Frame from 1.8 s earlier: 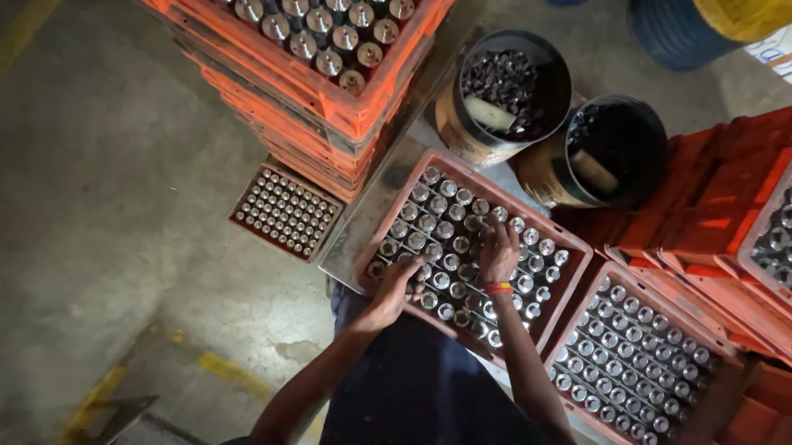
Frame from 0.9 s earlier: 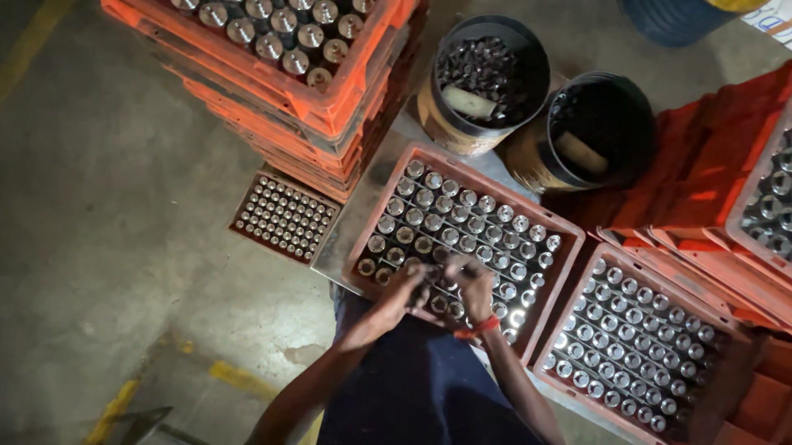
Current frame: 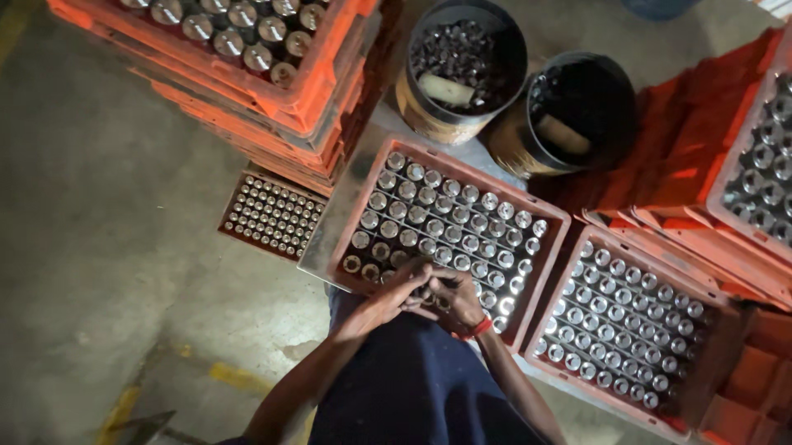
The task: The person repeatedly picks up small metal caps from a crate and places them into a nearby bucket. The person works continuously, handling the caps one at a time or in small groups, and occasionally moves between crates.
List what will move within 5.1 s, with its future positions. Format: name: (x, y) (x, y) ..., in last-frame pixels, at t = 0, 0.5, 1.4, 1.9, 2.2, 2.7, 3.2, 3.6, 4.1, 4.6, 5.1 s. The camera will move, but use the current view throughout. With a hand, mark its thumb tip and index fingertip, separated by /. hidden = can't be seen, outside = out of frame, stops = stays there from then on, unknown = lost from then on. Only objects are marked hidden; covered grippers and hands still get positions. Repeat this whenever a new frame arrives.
handful of small dark caps: (422, 292) (399, 275) (420, 281) (407, 272) (418, 271) (423, 286) (409, 274) (425, 273) (426, 290) (415, 285) (451, 280)
left hand: (427, 270)/(437, 270) (399, 251)/(413, 263) (417, 259)/(441, 261) (395, 245)/(430, 246) (400, 244)/(440, 247) (410, 250)/(446, 266) (389, 241)/(433, 250) (396, 238)/(449, 248) (405, 247)/(459, 265) (393, 244)/(448, 256) (434, 259)/(465, 244)
right hand: (429, 282)/(422, 276) (489, 189)/(497, 188) (453, 270)/(458, 263) (505, 199)/(511, 195) (482, 246)/(483, 240) (451, 287)/(452, 271) (524, 211)/(528, 209) (477, 277)/(484, 264) (495, 273)/(493, 268) (541, 220)/(557, 224) (451, 278)/(463, 251)

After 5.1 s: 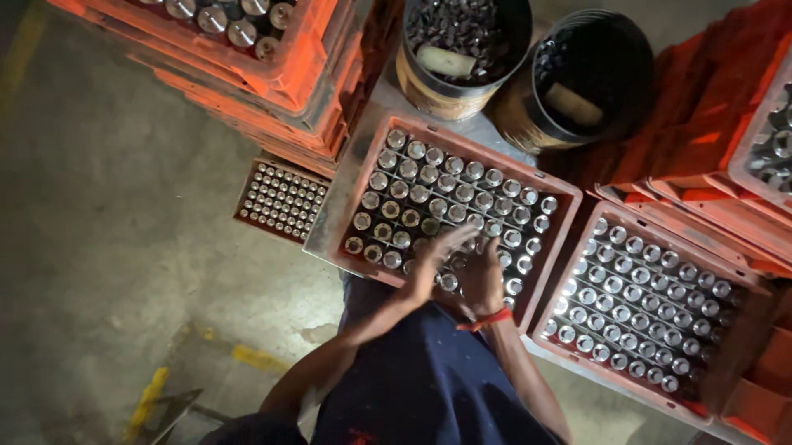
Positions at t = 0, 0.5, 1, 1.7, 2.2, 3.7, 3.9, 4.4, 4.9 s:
beige cylindrical tapping block: (573, 105) (573, 105) (570, 108) (599, 223) (552, 313) (554, 272) (571, 269) (536, 242) (548, 222)
left hand: (437, 240)/(470, 224) (375, 175)/(351, 164) (379, 171)/(360, 184) (369, 168)/(348, 184) (366, 159)/(343, 157) (368, 163)/(340, 159) (370, 159)/(344, 154) (366, 165)/(341, 157) (364, 166)/(342, 165)
right hand: (460, 261)/(472, 232) (570, 96)/(517, 74) (568, 111)/(608, 81) (638, 223)/(607, 193) (531, 321)/(581, 302) (544, 278)/(569, 269) (557, 274)/(588, 260) (531, 254)/(554, 233) (536, 232)/(560, 209)

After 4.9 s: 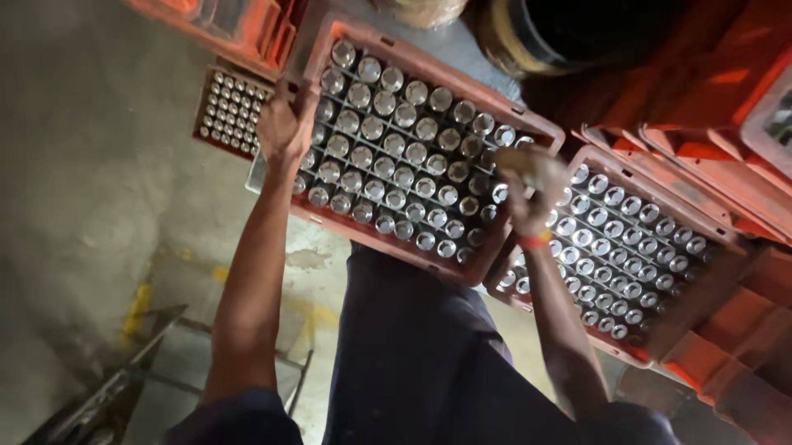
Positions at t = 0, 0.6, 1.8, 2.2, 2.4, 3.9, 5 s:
beige cylindrical tapping block: (525, 164) (524, 134) (485, 139) (509, 151) (497, 155) (424, 224) (406, 188)
left hand: (317, 87)/(293, 83) (324, 88)/(295, 78) (341, 85)/(324, 91) (345, 80)/(331, 91) (341, 77)/(326, 87) (347, 95)/(331, 87) (324, 137)/(305, 123)
right hand: (510, 174)/(540, 151) (529, 149)/(547, 141) (475, 148)/(487, 130) (498, 153)/(529, 133) (487, 166)/(519, 141) (435, 234)/(452, 217) (410, 187)/(413, 178)

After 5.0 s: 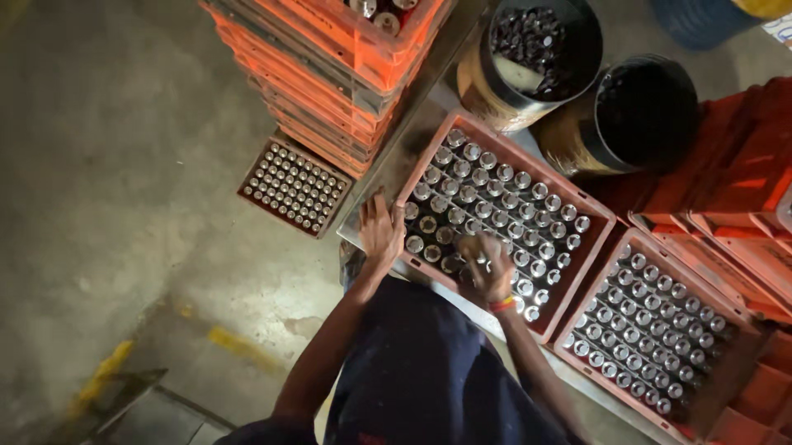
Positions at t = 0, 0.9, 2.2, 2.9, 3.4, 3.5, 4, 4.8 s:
beige cylindrical tapping block: (476, 248) (516, 228) (527, 173) (530, 158) (502, 146) (474, 165) (501, 173) (491, 202)
right hand: (478, 249)/(486, 240) (509, 233)/(526, 213) (522, 167)/(529, 153) (523, 168)/(541, 150) (491, 150)/(511, 127) (470, 167)/(486, 142) (489, 175)/(500, 163) (480, 205)/(497, 187)

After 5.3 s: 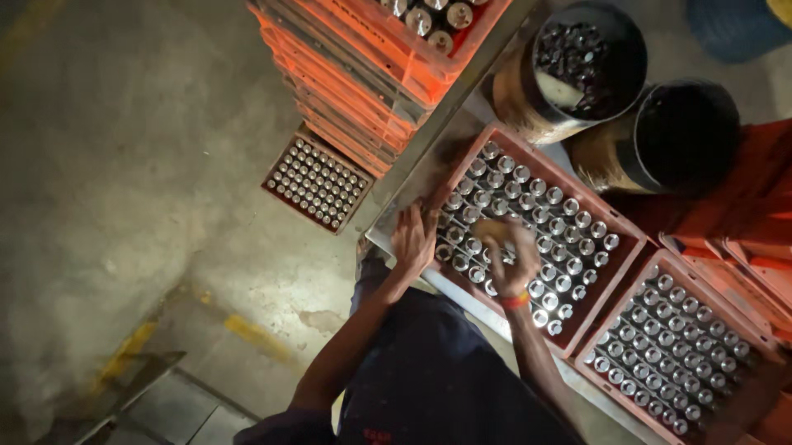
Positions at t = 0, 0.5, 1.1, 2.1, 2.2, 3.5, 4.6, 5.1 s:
beige cylindrical tapping block: (497, 232) (456, 252) (450, 236) (513, 175) (536, 172) (499, 172) (525, 178) (496, 299)
left hand: (435, 210)/(422, 199) (416, 205)/(415, 202) (418, 206)/(418, 201) (425, 211)/(421, 205) (426, 212)/(420, 205) (429, 218)/(423, 204) (415, 207)/(409, 198) (525, 295)/(523, 295)
right hand: (484, 242)/(500, 227) (452, 262)/(464, 247) (450, 244)/(457, 227) (506, 176)/(519, 157) (518, 179)/(539, 160) (494, 170)/(515, 146) (516, 178)/(544, 155) (572, 301)/(585, 274)

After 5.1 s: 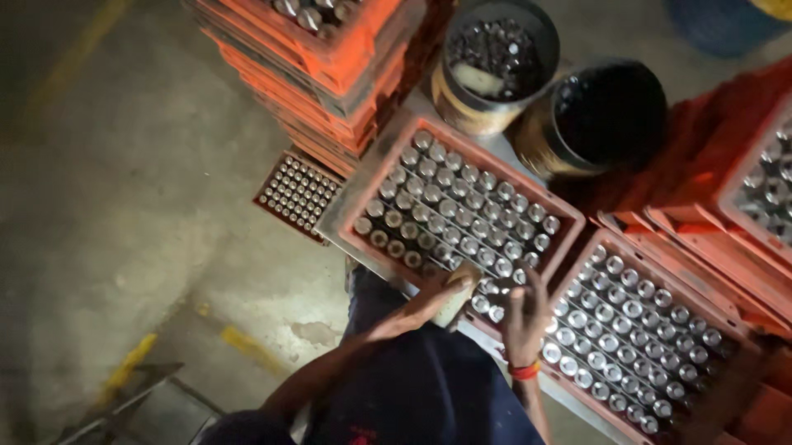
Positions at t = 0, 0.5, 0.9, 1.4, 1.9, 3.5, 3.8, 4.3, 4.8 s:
red crate of metal cylinders: (458, 227) (458, 227) (458, 227) (458, 227) (458, 227) (391, 275) (363, 290) (427, 292) (606, 338)
beige cylindrical tapping block: (455, 294) (436, 316) (444, 320) (497, 265) (490, 192) (586, 135) stops
left hand: (470, 282)/(475, 286) (446, 308)/(443, 303) (456, 315)/(448, 301) (454, 292)/(452, 266) (393, 206)/(381, 189) (311, 262)/(319, 249) (292, 258)/(294, 256) (322, 259)/(318, 250) (510, 264)/(494, 261)
right hand: (514, 286)/(531, 260) (565, 328)/(567, 316) (551, 324)/(559, 306) (489, 263)/(517, 238) (480, 197)/(503, 174) (488, 315)/(501, 313) (451, 317)/(458, 307) (537, 304)/(535, 304) (737, 394)/(748, 398)

